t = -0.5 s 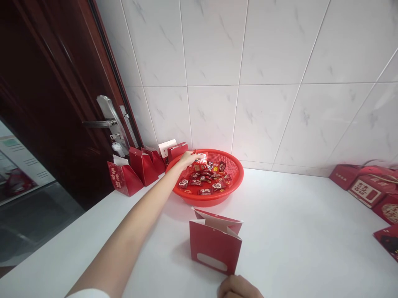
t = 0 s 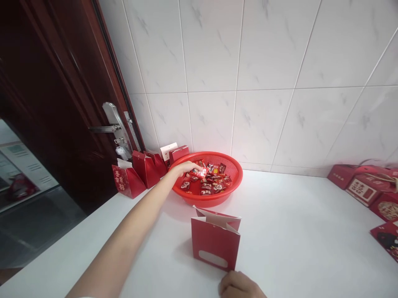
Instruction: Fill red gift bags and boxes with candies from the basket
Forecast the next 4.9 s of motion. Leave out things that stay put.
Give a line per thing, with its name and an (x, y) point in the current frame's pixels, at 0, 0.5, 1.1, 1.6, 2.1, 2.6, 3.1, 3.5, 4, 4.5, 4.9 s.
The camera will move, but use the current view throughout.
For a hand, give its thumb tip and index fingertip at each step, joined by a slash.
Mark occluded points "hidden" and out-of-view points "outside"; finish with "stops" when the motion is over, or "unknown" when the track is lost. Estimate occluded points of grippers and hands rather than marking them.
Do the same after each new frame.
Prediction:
red gift box with oval window: (215, 240) (215, 240) (215, 240) (215, 240) (215, 240) (215, 240) (223, 238) (223, 239) (222, 235) (219, 231) (221, 229)
large red illustrated snack packet: (200, 171) (210, 171) (214, 185) (220, 181) (243, 171) (237, 186) (226, 197) (227, 209) hidden hidden hidden
small red candy with gold lettering: hidden hidden (198, 172) (188, 179) (179, 185) (190, 202) (189, 232) (187, 259) (144, 267) stops
dark red wrapped candy: hidden hidden hidden hidden hidden hidden hidden hidden hidden (193, 193) (205, 193)
left hand: (206, 173)/(197, 171) (213, 166)/(207, 166) (219, 175)/(212, 177) (212, 161)/(207, 179) (209, 195)/(205, 191) (209, 212)/(218, 215) (218, 225)/(221, 200) (216, 225)/(223, 208) (211, 225)/(221, 203) (202, 161)/(221, 172) (209, 170)/(223, 171)

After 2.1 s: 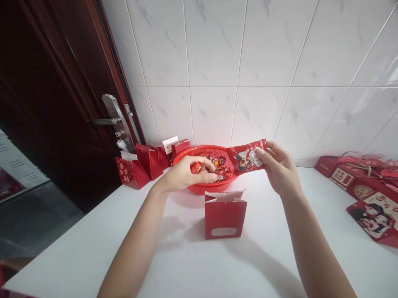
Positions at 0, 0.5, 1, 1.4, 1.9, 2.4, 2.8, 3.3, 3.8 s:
large red illustrated snack packet: (248, 157) (244, 168) (235, 177) (235, 189) hidden hidden hidden hidden hidden
small red candy with gold lettering: (196, 168) (204, 183) (204, 207) (204, 228) (169, 235) (169, 235) (169, 235) (169, 235) (172, 232)
dark red wrapped candy: hidden hidden hidden hidden hidden (204, 177) (215, 176) (224, 172) (229, 178)
left hand: (220, 177)/(214, 175) (219, 192)/(226, 195) (226, 203)/(226, 185) (224, 203)/(229, 190) (220, 204)/(226, 187) (213, 148)/(227, 160) (221, 155)/(231, 158) (213, 173)/(217, 163) (170, 236)/(166, 241)
right hand: (257, 148)/(254, 148) (250, 160)/(247, 160) (242, 173)/(238, 171) (234, 183)/(237, 189) (231, 199)/(223, 199) (217, 185)/(217, 190) (216, 184)/(219, 181) (230, 178)/(229, 180) (224, 182)/(228, 182)

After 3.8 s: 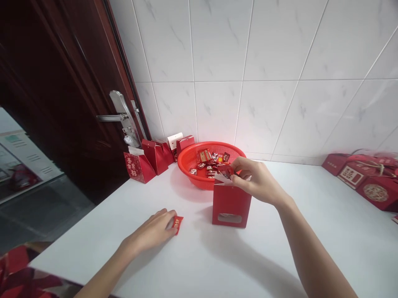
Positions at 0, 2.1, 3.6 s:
small red candy with gold lettering: (177, 223) hidden (219, 178)
right hand: (229, 176)/(233, 177) (242, 171)/(242, 170) (246, 180)/(240, 179)

